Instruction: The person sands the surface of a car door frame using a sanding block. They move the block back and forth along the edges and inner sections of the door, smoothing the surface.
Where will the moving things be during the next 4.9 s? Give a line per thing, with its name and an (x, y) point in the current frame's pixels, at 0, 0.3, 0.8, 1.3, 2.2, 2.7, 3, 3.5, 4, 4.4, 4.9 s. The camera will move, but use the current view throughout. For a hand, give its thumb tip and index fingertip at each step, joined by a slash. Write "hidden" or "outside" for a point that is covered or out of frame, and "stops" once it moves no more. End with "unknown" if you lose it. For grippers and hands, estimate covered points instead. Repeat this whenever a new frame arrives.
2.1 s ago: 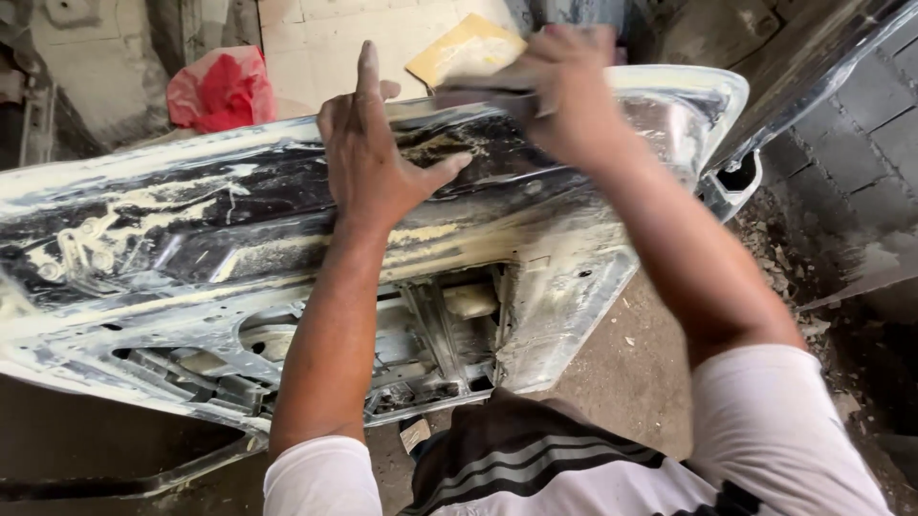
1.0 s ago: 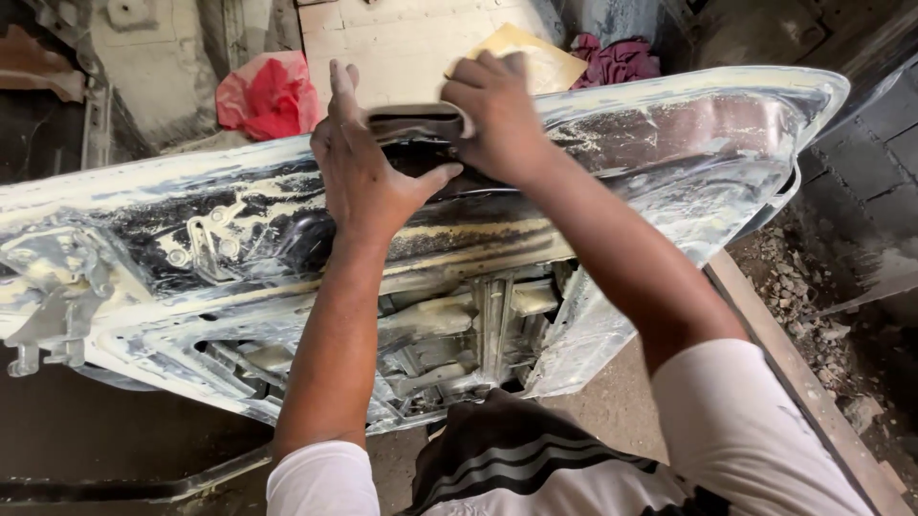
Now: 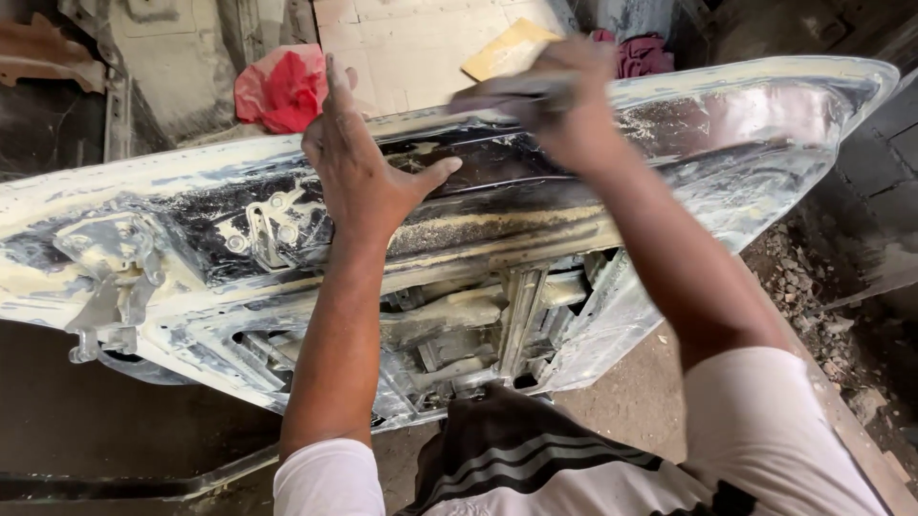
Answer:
sanding block wrapped in maroon sandpaper: (519, 97) (541, 93) (464, 114) (671, 76) (422, 108) (467, 110) (404, 141) (464, 139) (412, 145) (455, 142) (475, 154)
left hand: (463, 167)/(335, 69) (453, 169)/(331, 71) (455, 166)/(331, 64) (447, 170)/(358, 77) (405, 122)/(399, 105) (434, 109)/(429, 116) (375, 125)/(382, 127) (416, 123)/(431, 124) (366, 139)/(383, 128) (412, 127)/(401, 133) (427, 132)/(417, 135)
right hand: (506, 108)/(520, 101) (519, 104)/(536, 93) (477, 109)/(492, 101) (627, 92)/(659, 64) (447, 153)/(470, 70) (447, 147)/(492, 58) (454, 133)/(506, 47) (455, 129)/(515, 35) (451, 146)/(504, 41) (452, 143)/(493, 61) (466, 127)/(494, 57)

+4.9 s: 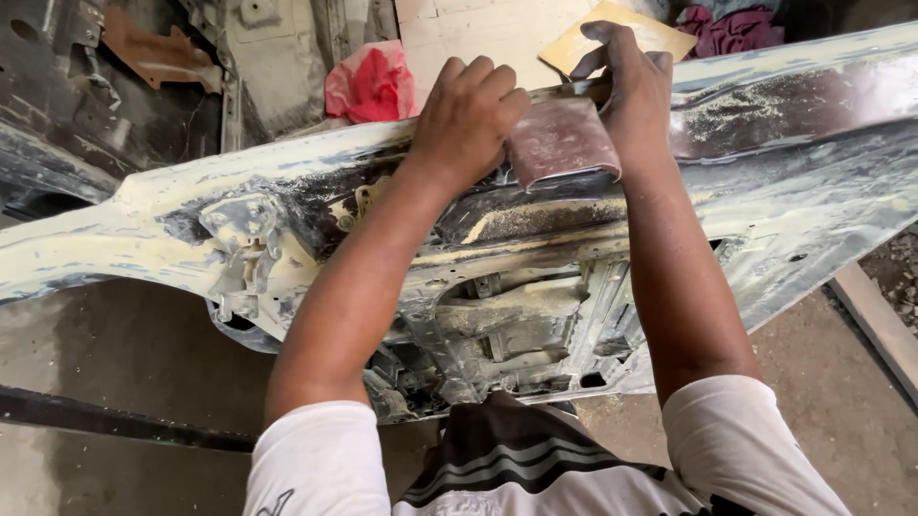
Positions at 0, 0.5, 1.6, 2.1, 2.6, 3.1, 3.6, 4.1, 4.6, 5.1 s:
sanding block wrapped in maroon sandpaper: (556, 136) (543, 137) (516, 144) (511, 141) (512, 140) (477, 137) (457, 132) (408, 140) (383, 149) (367, 149)
left hand: (510, 114)/(500, 117) (487, 110)/(484, 113) (480, 127)/(473, 120) (473, 118)/(468, 121) (476, 123)/(474, 123) (438, 127)/(441, 125) (426, 132)/(424, 132) (403, 141)/(400, 139) (373, 135)/(367, 142) (358, 146)/(347, 136)
right hand: (552, 107)/(588, 34) (553, 120)/(591, 42) (542, 122)/(585, 40) (544, 118)/(575, 44) (545, 119)/(577, 50) (534, 129)/(575, 56) (536, 136)/(569, 84) (530, 138)/(565, 78) (496, 150)/(527, 91) (475, 141)/(510, 94)

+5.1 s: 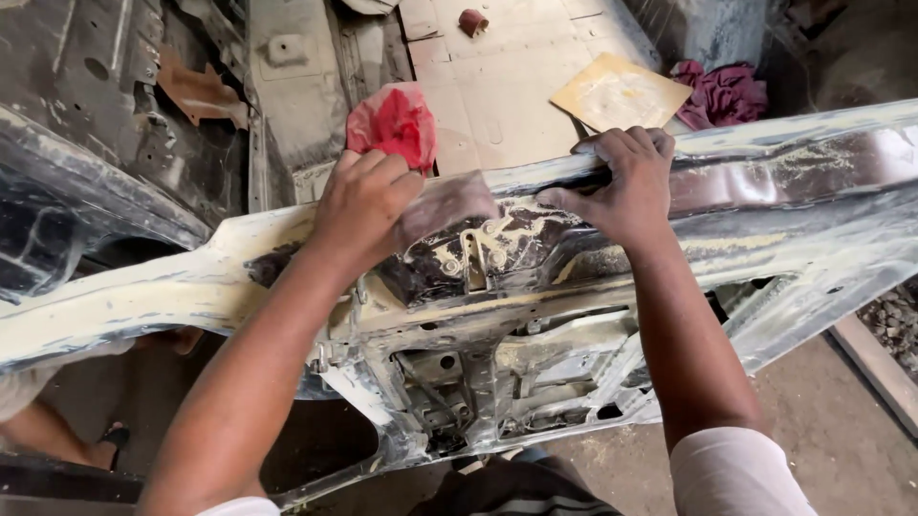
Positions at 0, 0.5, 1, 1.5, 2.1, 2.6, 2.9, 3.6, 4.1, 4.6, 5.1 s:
sanding block wrapped in maroon sandpaper: (442, 205) (446, 200) (433, 203) (416, 206) (436, 207) (424, 206) (379, 219) (461, 208) (458, 211) (470, 212) (475, 210)
left hand: (433, 202)/(424, 193) (426, 196)/(429, 196) (428, 185)/(425, 188) (424, 196)/(412, 194) (415, 204)/(407, 193) (407, 191)/(397, 193) (368, 208)/(359, 203) (439, 190)/(428, 190) (416, 196)/(411, 199) (432, 187)/(426, 190) (439, 191)/(442, 190)
right hand: (546, 198)/(581, 156) (553, 203)/(583, 157) (552, 200)/(585, 154) (540, 203)/(582, 163) (511, 215)/(527, 168) (496, 210)/(521, 167) (494, 207)/(521, 172) (504, 210)/(524, 168) (507, 210)/(527, 170) (516, 203)/(534, 172) (517, 210)/(541, 171)

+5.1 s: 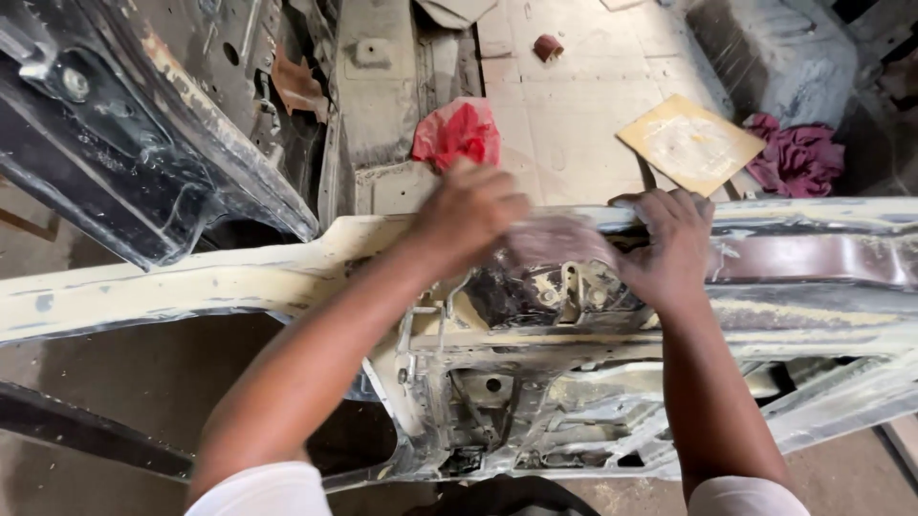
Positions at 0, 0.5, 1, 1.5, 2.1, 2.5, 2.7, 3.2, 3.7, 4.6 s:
sanding block wrapped in maroon sandpaper: (552, 241) (635, 247) (651, 233) (670, 256) (595, 281) (604, 282) (639, 285) (601, 285) (649, 283) (463, 261)
left hand: (518, 217)/(521, 216) (578, 218)/(578, 223) (592, 226)/(604, 221) (627, 221)/(633, 220) (579, 233)/(581, 232) (566, 234)/(579, 235) (599, 233)/(603, 233) (564, 241)/(567, 236) (605, 233)/(606, 233) (453, 232)/(452, 239)
right hand: (593, 246)/(624, 211) (628, 245)/(657, 203) (650, 243)/(708, 197) (673, 228)/(745, 194) (669, 254)/(735, 181) (672, 249)/(739, 184) (669, 254)/(732, 192) (671, 256)/(739, 198) (680, 245)/(743, 196) (641, 256)/(697, 205)

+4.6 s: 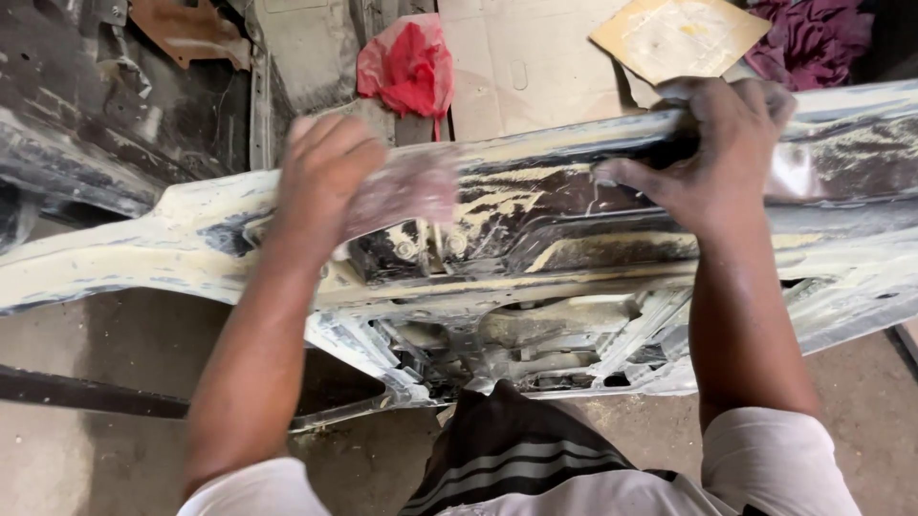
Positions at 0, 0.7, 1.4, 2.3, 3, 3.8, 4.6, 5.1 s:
sanding block wrapped in maroon sandpaper: (402, 192) (459, 148) (474, 137) (323, 160) (469, 137) (358, 110) (428, 204) (418, 246)
left hand: (387, 160)/(385, 168) (415, 134)/(417, 150) (445, 136)/(416, 141) (307, 145)/(304, 156) (421, 141)/(394, 154) (346, 160)/(327, 141) (386, 150)/(379, 159) (383, 190)/(379, 189)
right hand: (603, 172)/(669, 104) (472, 184)/(517, 115) (470, 186)/(524, 140) (472, 181)/(528, 137) (473, 183)/(532, 144) (474, 182)/(532, 139) (474, 188)/(533, 139) (480, 186)/(515, 136)

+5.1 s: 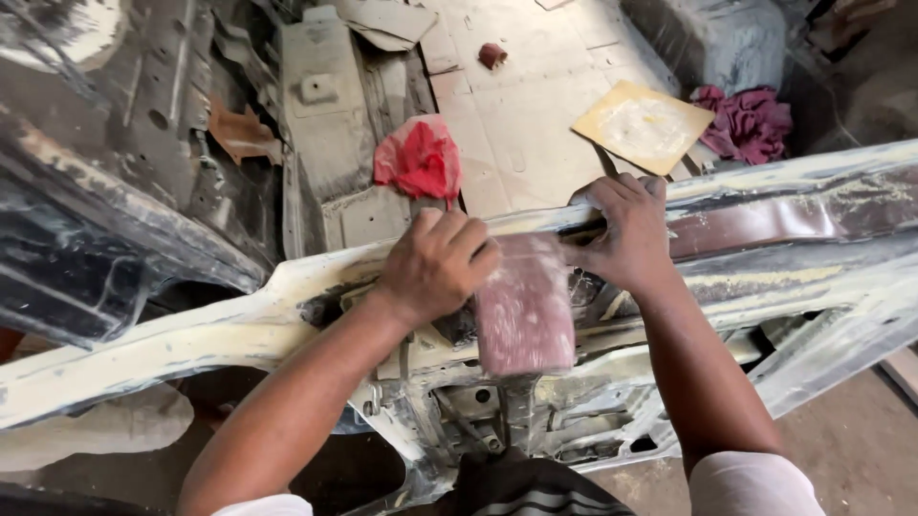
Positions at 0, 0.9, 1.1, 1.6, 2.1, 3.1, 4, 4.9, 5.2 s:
sanding block wrapped in maroon sandpaper: (522, 298) (506, 284) (478, 285) (436, 296) (499, 277) (683, 221) (581, 213) (733, 207) (596, 211)
left hand: (487, 252)/(483, 252) (413, 252)/(392, 223) (400, 248)/(396, 230) (401, 249)/(397, 232) (405, 243)/(397, 230) (465, 204)/(453, 202) (557, 197)/(529, 192) stops
right hand: (552, 245)/(581, 202) (504, 253)/(488, 245) (483, 247)/(458, 246) (450, 259)/(425, 255) (504, 245)/(482, 239) (675, 211)/(668, 195) (589, 216)/(585, 198) (726, 201)/(717, 191) (590, 212)/(588, 195)

